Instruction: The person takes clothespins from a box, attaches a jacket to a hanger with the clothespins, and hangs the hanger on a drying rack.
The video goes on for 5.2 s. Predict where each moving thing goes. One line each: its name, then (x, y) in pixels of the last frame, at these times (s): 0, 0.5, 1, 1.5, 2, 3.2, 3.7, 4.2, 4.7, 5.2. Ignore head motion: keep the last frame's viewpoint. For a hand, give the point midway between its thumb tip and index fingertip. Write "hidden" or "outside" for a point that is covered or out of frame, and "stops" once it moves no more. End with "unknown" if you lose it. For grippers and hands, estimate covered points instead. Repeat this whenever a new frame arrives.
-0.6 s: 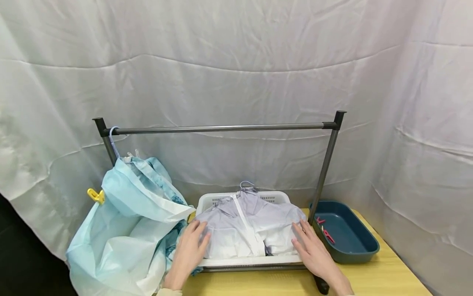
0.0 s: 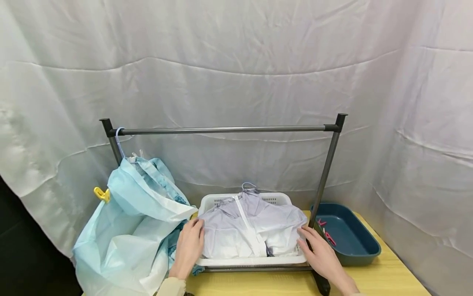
lavender and white jacket on a hanger: (251, 226) (251, 226) (250, 226) (253, 224) (254, 223) (256, 221) stops
left hand: (205, 224) (205, 219) (202, 220) (206, 219) (208, 224) (205, 225) (204, 215) (205, 212) stops
right hand: (298, 234) (296, 225) (302, 215) (311, 213) (311, 216) (319, 221) (313, 216) (313, 223) (314, 220) (316, 219)

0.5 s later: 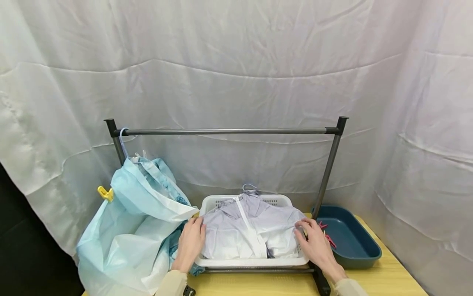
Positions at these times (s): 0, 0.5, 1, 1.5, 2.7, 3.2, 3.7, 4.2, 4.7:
lavender and white jacket on a hanger: (251, 227) (251, 227) (253, 225) (255, 224) (257, 223) stops
right hand: (296, 227) (302, 217) (312, 215) (312, 218) (320, 223) (313, 218) (313, 225) (314, 222) (316, 221)

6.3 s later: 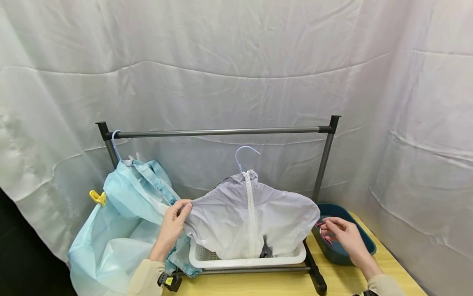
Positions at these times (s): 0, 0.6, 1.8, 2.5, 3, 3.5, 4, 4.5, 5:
red clothespin: (327, 239) (327, 239) hidden (330, 236) (332, 222) (328, 205) (296, 195) (270, 192) (266, 188)
right hand: (325, 219) (326, 235) unknown

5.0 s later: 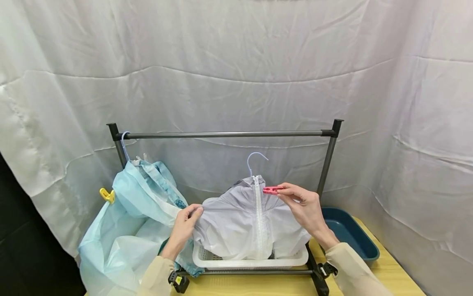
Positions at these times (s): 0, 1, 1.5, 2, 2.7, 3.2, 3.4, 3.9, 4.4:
red clothespin: (271, 191) (246, 187) (238, 189) (231, 191) (234, 193) (229, 190) stops
right hand: (280, 195) (249, 185) (240, 184) (230, 187) (232, 190) (230, 185) (233, 181) (250, 184) (270, 190)

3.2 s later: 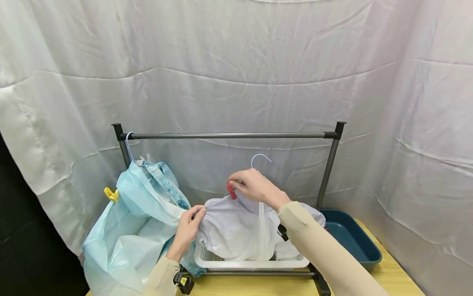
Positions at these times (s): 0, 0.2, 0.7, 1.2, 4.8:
right hand: (232, 186) (236, 182) (252, 185) (272, 191) (346, 246)

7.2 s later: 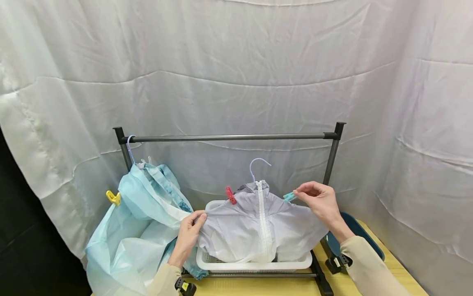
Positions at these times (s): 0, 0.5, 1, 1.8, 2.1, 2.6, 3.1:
red clothespin: (231, 196) (232, 195) (231, 195) (231, 194) (230, 194) (228, 193) (225, 188)
light teal clothespin: (290, 197) (284, 199) (283, 200) (283, 201) (282, 199) (282, 196) (281, 190)
left hand: (209, 214) (209, 213) (208, 212) (207, 211) (207, 211) (205, 211) (201, 207)
right hand: (298, 192) (291, 192) (289, 194) (287, 195) (288, 194) (290, 192) (297, 197)

